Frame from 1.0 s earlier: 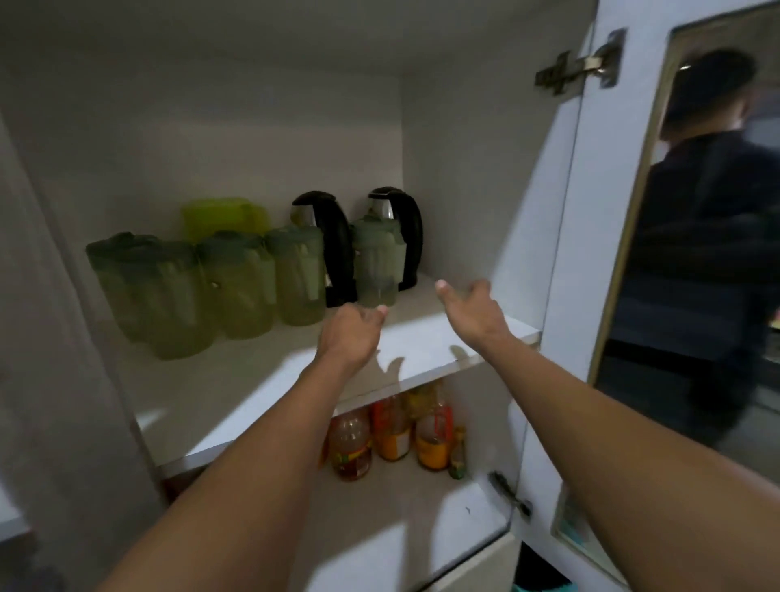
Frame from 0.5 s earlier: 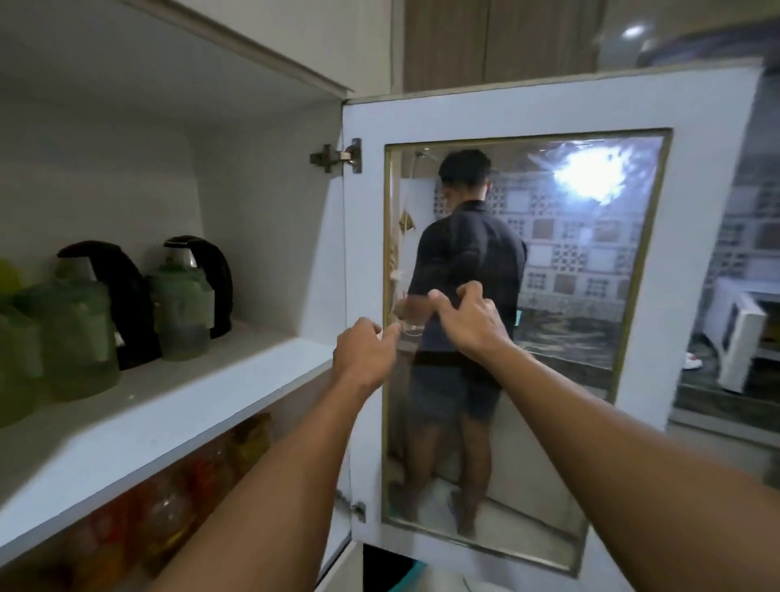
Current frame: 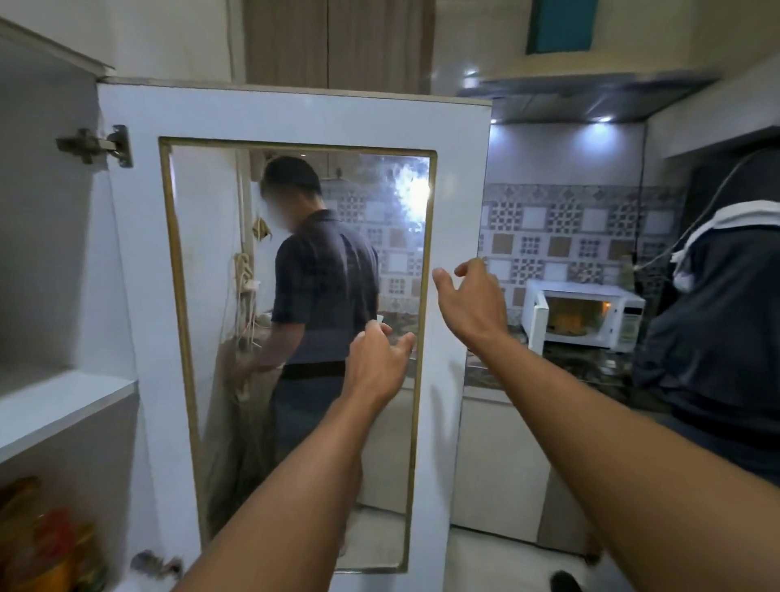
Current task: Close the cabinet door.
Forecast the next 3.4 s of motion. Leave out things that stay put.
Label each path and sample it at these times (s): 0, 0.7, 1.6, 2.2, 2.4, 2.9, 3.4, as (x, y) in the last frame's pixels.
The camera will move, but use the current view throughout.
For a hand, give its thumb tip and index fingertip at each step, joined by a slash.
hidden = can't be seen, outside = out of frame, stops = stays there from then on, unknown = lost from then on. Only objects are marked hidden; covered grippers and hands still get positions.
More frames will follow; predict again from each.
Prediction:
wood-framed glass cabinet door: (302, 348) (356, 341) (304, 402) (12, 456) outside outside outside
left hand: (410, 331)/(389, 327) (490, 329)/(440, 304) (425, 458)/(381, 417) unknown
right hand: (439, 266)/(457, 270) (470, 248)/(478, 248) (411, 288)/(426, 310) unknown

